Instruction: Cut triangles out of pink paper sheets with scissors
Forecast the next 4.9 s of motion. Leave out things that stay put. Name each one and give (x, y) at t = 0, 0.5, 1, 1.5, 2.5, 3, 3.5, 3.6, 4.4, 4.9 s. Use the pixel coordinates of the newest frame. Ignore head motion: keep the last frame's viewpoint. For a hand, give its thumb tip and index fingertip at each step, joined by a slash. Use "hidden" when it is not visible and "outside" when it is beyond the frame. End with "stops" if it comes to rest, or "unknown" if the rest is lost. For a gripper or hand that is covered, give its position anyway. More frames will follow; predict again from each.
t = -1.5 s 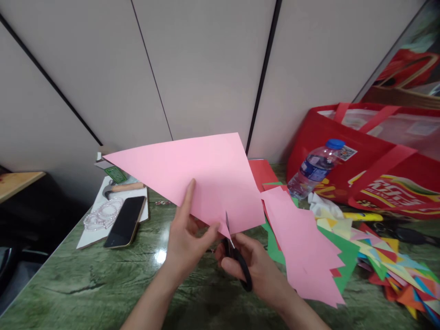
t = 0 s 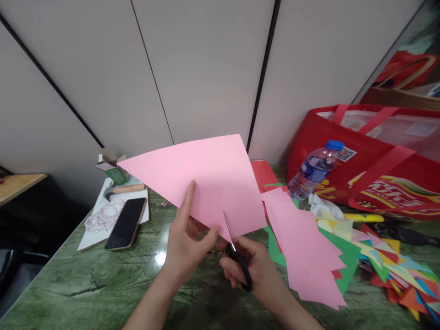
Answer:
black-handled scissors: (234, 253) (234, 263) (236, 258) (236, 258) (241, 255) (241, 256) (242, 256) (242, 256) (247, 252) (247, 252)
pointed pink paper sheet: (205, 179) (184, 171) (198, 179) (200, 179) (212, 185) (212, 185) (210, 184) (211, 184) (218, 191) (218, 191)
left hand: (219, 225)/(191, 183) (198, 211)/(177, 179) (208, 217)/(186, 181) (215, 220)/(191, 183) (225, 227)/(197, 189) (225, 228)/(197, 189) (226, 228)/(197, 190) (225, 228)/(197, 190) (231, 234)/(208, 194) (232, 235)/(208, 195)
right hand: (215, 260)/(219, 255) (230, 292)/(223, 262) (233, 285)/(212, 232) (230, 282)/(212, 246) (217, 268)/(228, 258) (217, 262)/(226, 257) (219, 254)/(221, 254) (219, 253)/(220, 255) (220, 260)/(227, 244) (220, 260)/(232, 252)

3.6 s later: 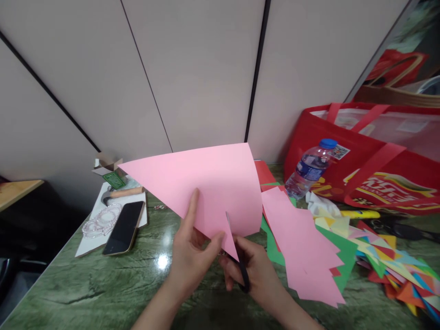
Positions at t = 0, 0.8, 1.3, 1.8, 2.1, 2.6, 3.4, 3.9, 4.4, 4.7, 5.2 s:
black-handled scissors: (239, 258) (244, 254) (244, 254) (244, 251) (242, 258) (247, 255) stops
pointed pink paper sheet: (206, 186) (214, 193) (214, 193) (217, 193) (206, 194) (205, 192) (205, 193) (207, 195) (207, 194) (204, 194) (209, 200)
left hand: (221, 230)/(193, 192) (228, 236)/(204, 196) (228, 237)/(204, 197) (226, 236)/(197, 191) (200, 218)/(187, 189) (207, 225)/(211, 206) (206, 226)/(210, 207) (206, 225)/(207, 205) (205, 224)/(206, 205) (205, 225)/(207, 205) (210, 229)/(214, 209)
right hand: (216, 255)/(218, 257) (217, 263)/(223, 246) (217, 263)/(229, 254) (220, 262)/(229, 254) (218, 264)/(225, 256) (219, 260)/(224, 245) (219, 257)/(220, 241) (221, 252)/(221, 244) (221, 250)/(221, 246) (221, 252)/(220, 242) (223, 251)/(223, 234)

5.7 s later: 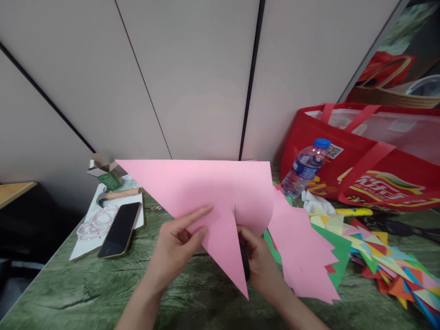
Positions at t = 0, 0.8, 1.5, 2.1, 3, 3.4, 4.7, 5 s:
pointed pink paper sheet: (205, 200) (205, 203) (206, 209) (207, 209) (205, 210) (207, 218) (207, 218) (205, 223)
left hand: (207, 229)/(211, 209) (192, 220)/(188, 196) (201, 226)/(203, 205) (202, 226)/(202, 204) (182, 215)/(180, 194) (186, 221)/(190, 204) (190, 223)/(188, 196) (175, 216)/(173, 193)
right hand: (220, 251)/(219, 239) (220, 255)/(219, 243) (220, 252)/(220, 234) (222, 249)/(221, 235) (221, 250)/(219, 240) (223, 252)/(221, 232) (234, 242)/(226, 229) (228, 252)/(222, 241)

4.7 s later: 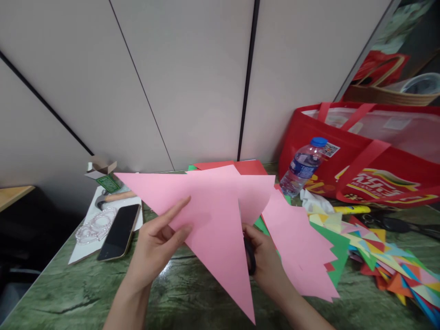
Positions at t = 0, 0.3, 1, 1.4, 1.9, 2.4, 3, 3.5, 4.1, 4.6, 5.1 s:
black-handled scissors: (250, 254) (245, 256) (247, 249) (247, 249) (248, 249) (250, 251) (252, 247) (253, 247) (254, 243) (254, 244) (278, 227)
pointed pink paper sheet: (206, 219) (203, 224) (209, 232) (210, 232) (210, 232) (210, 232) (214, 235) (214, 236) (216, 237) (215, 237) (184, 209)
left hand: (188, 224)/(187, 198) (173, 217)/(171, 195) (183, 226)/(186, 210) (183, 224)/(188, 208) (183, 225)/(187, 207) (184, 226)/(186, 207) (190, 229)/(193, 208) (188, 229)/(192, 208) (192, 231)/(195, 211) (192, 230)/(195, 210) (168, 205)/(151, 181)
right hand: (233, 242)/(224, 229) (227, 253)/(221, 241) (227, 249)/(223, 229) (227, 249)/(225, 228) (229, 247)/(225, 227) (229, 246)/(226, 234) (233, 241)/(231, 227) (233, 242)/(233, 231) (234, 240)/(232, 226) (236, 238)/(235, 230) (254, 224)/(257, 218)

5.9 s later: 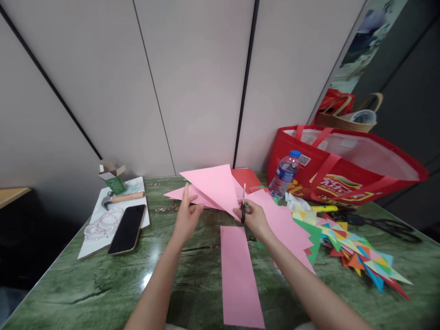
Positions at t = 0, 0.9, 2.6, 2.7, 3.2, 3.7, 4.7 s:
black-handled scissors: (243, 207) (257, 239) hidden (221, 195) (239, 177) (232, 184) (212, 202)
pointed pink paper sheet: (215, 187) (221, 191) (206, 198) (202, 202) (202, 205) (203, 206) (190, 209)
stack of pink, red and green paper triangles: (192, 195) (192, 195) (199, 200) (196, 204) (198, 207) (201, 205) (195, 212)
left hand: (206, 204)/(190, 187) (235, 228)/(232, 223) (201, 205)/(203, 206) (199, 206)/(202, 206) (179, 214)/(178, 215) (183, 208)/(184, 208) (188, 208)/(190, 207)
right hand: (231, 210)/(236, 205) (245, 244)/(251, 233) unknown

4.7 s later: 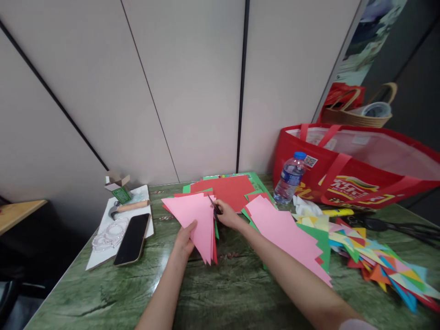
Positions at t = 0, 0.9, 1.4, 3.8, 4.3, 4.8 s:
black-handled scissors: (216, 209) (229, 229) (268, 227) (253, 274) stops
pointed pink paper sheet: (195, 217) (180, 206) (189, 208) (197, 231) hidden hidden
stack of pink, red and green paper triangles: (199, 221) (193, 214) (198, 213) (201, 237) (182, 218) (182, 218)
stack of pink, red and green paper strips: (287, 237) (287, 237) (287, 237) (281, 228) (236, 305) (229, 303)
left hand: (192, 216)/(195, 215) (187, 213)/(186, 209) (194, 216)/(191, 211) (200, 222)/(187, 214) (200, 225)/(223, 225) (173, 220)/(193, 208)
right hand: (210, 208)/(208, 204) (223, 230)/(223, 223) (260, 229)/(256, 219) (276, 217)/(271, 207) (227, 266)/(219, 264) (236, 281)/(217, 278)

